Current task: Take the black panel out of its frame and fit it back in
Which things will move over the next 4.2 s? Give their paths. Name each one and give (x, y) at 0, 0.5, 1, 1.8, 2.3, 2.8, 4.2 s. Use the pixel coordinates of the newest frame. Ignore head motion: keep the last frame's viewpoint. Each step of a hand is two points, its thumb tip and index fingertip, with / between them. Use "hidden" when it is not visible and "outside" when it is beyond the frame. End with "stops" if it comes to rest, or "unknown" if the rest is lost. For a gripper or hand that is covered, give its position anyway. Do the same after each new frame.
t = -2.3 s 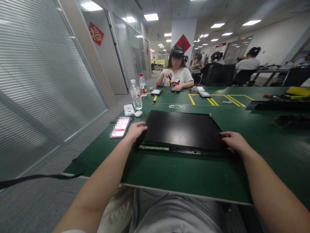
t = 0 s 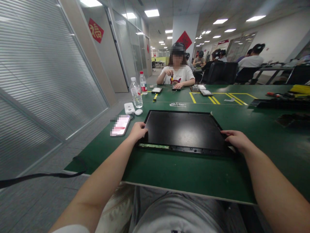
left hand: (147, 131)/(147, 130) (147, 131)/(146, 131) (143, 129)/(140, 119) (144, 127)/(143, 122) (143, 128)/(146, 127) (146, 123)/(144, 119) (150, 126)/(148, 119)

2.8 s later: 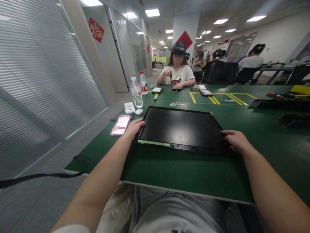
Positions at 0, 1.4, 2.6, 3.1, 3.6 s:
black flat panel: (182, 127) (182, 127) (183, 127) (183, 123) (187, 117)
left hand: (146, 123)/(144, 119) (150, 126)/(148, 119) (150, 124)/(149, 117) (149, 119)/(148, 111) (144, 118)/(144, 109)

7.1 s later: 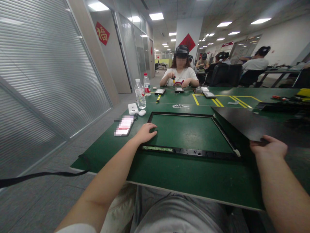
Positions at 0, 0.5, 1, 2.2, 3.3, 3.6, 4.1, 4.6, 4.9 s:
black flat panel: (257, 125) (248, 120) (221, 119) (190, 123) (182, 123) (183, 123) (184, 125) stops
left hand: (156, 132)/(158, 130) (155, 130)/(157, 126) (152, 120)/(150, 117) (144, 117)/(145, 113) (143, 117)/(145, 108) (145, 118)/(147, 109) (147, 120)/(149, 112) (149, 124)/(151, 115) (149, 124)/(150, 117)
right hand: (263, 134)/(269, 134) (268, 131)/(272, 128) (262, 128)/(263, 122) (230, 132)/(228, 125) (227, 132)/(226, 126) (227, 132)/(228, 127) (230, 132)/(231, 129) stops

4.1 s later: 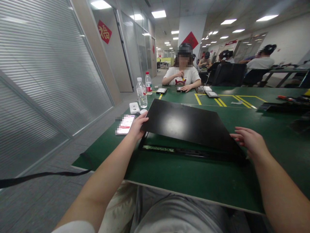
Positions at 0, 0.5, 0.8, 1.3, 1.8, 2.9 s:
left hand: (149, 119)/(150, 111) (150, 123)/(152, 114) (150, 124)/(151, 116) (153, 122)/(151, 117) stops

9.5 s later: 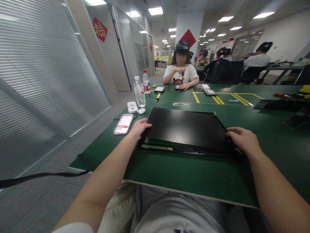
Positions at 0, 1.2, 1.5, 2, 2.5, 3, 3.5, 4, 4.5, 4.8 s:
left hand: (153, 126)/(151, 119) (150, 122)/(150, 118) (150, 121)/(149, 117) (149, 122)/(150, 118) (151, 120)/(149, 116) (151, 119)/(150, 116) (151, 120)/(150, 116) (153, 127)/(151, 124) (152, 128)/(150, 127) (151, 129)/(150, 128)

